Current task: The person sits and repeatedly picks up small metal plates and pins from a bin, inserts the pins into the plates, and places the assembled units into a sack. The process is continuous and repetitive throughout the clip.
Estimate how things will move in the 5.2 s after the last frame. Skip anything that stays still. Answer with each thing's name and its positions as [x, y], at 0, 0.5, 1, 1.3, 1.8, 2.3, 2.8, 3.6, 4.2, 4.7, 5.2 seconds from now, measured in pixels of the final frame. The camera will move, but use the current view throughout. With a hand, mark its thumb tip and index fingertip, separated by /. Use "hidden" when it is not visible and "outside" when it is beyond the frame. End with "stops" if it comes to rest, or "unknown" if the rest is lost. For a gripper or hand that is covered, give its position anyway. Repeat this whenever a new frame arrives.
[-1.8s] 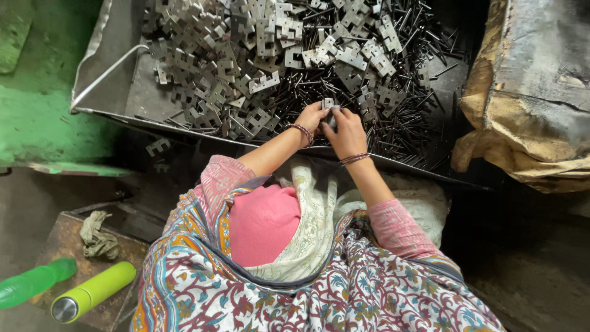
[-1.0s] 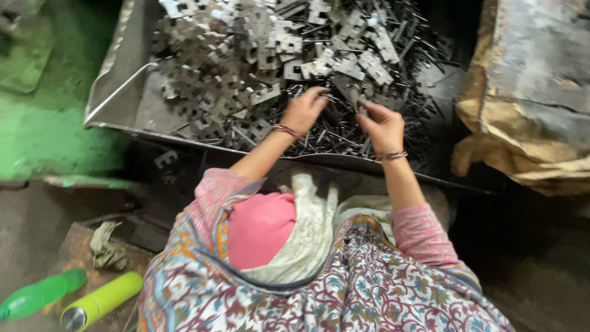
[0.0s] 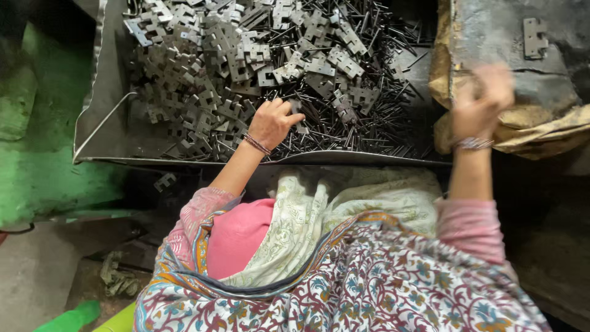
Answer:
notched metal hinge plate: hidden hidden hidden hidden hidden hidden hidden [289, 109] [306, 132] stops
thin metal pin: hidden hidden [339, 142] [324, 140] [321, 140] [319, 141] [318, 140] [320, 137] hidden hidden hidden
left hand: [291, 120]/[300, 119] [280, 119]/[290, 111] [287, 118]/[279, 100] [286, 118]/[282, 105] [285, 120]/[290, 117] [235, 107]/[235, 94] [286, 99]/[287, 98] [293, 117]/[292, 111] [313, 134]/[317, 129] [310, 127]/[310, 120] [306, 126]/[310, 120]
right hand: [476, 85]/[471, 72] [365, 165]/[358, 153] [356, 153]/[348, 144] [337, 142]/[333, 136] [331, 139]/[329, 135] [330, 140]/[329, 135] [328, 140]/[326, 135] [332, 136]/[329, 131] [321, 133]/[323, 126] [313, 137]/[319, 137] [328, 121]/[333, 124]

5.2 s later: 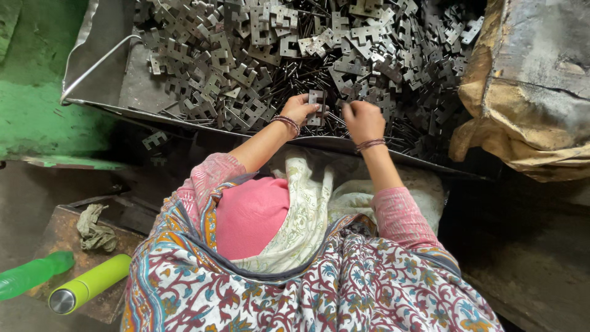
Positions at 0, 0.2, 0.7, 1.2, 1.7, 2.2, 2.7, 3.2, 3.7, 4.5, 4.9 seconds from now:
notched metal hinge plate: [316, 108] [315, 107] [314, 107] [316, 96] [316, 95] [318, 86] [471, 37] [528, 39] outside stops
notched metal hinge plate: hidden [361, 91] [349, 90] [322, 102] [320, 101] [318, 91] hidden hidden hidden hidden hidden
notched metal hinge plate: hidden hidden hidden hidden hidden hidden hidden hidden [247, 26] [293, 67] [314, 86]
left hand: [318, 105]/[323, 100] [317, 104]/[322, 99] [310, 90]/[320, 96] [309, 89]/[318, 89] [309, 91]/[315, 87] [311, 90]/[317, 86] [309, 85]/[322, 88] [259, 52]/[263, 34] [250, 44]/[254, 37] [327, 102]/[326, 99] [326, 107]/[324, 99]
right hand: [344, 104]/[348, 108] [357, 96]/[366, 87] [363, 90]/[364, 87] [328, 110]/[329, 103] [329, 115]/[325, 108] [320, 106]/[323, 84] [465, 51]/[468, 39] [555, 42]/[559, 29] [412, 86]/[408, 73] [354, 127]/[352, 113] [356, 127]/[353, 113]

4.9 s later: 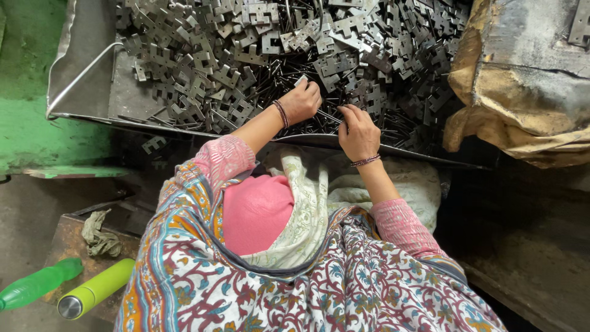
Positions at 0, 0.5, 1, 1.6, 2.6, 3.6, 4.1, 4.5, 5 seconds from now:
notched metal hinge plate: [301, 82] [307, 96] [312, 109] [310, 110] [313, 111] [314, 97] [347, 82] [394, 73] [469, 57]
left hand: [314, 102]/[312, 94] [303, 85]/[301, 86] [317, 112]/[319, 109] [313, 106]/[315, 104] [307, 87]/[315, 101] [314, 97]/[319, 93] [306, 90]/[309, 79] [251, 85]/[246, 72] [250, 38]/[248, 35]
right hand: [344, 120]/[341, 107] [349, 116]/[347, 103] [320, 120]/[326, 85] [363, 98]/[365, 84] [334, 109]/[324, 105] [310, 112]/[321, 97] [347, 89]/[350, 78] unknown

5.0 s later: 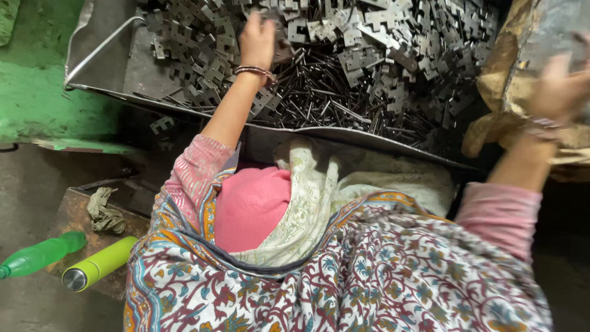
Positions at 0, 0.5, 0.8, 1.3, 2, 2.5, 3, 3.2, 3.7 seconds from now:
notched metal hinge plate: [509, 59] outside outside hidden hidden hidden hidden hidden hidden
notched metal hinge plate: [270, 20] [296, 51] [309, 67] [329, 90] [328, 90] [331, 88] [332, 87] [332, 84] [334, 79]
notched metal hinge plate: hidden [396, 100] [398, 97] [382, 82] [387, 76] [339, 95] [338, 91] [336, 89] [338, 85]
left hand: [274, 21]/[272, 17] [351, 107]/[350, 107] [345, 109]/[345, 109] [333, 88]/[335, 83] [335, 88]/[334, 88] [329, 80]/[335, 81] [330, 84]/[334, 78] [329, 81]/[333, 77] [335, 84]/[334, 76]
right hand: [528, 74]/[526, 58] [397, 109]/[398, 96] [397, 108]/[397, 95] [385, 99]/[380, 75] [396, 73]/[398, 67] [343, 94]/[341, 90] [346, 95]/[347, 82] [330, 101]/[343, 80] [333, 97]/[347, 73]

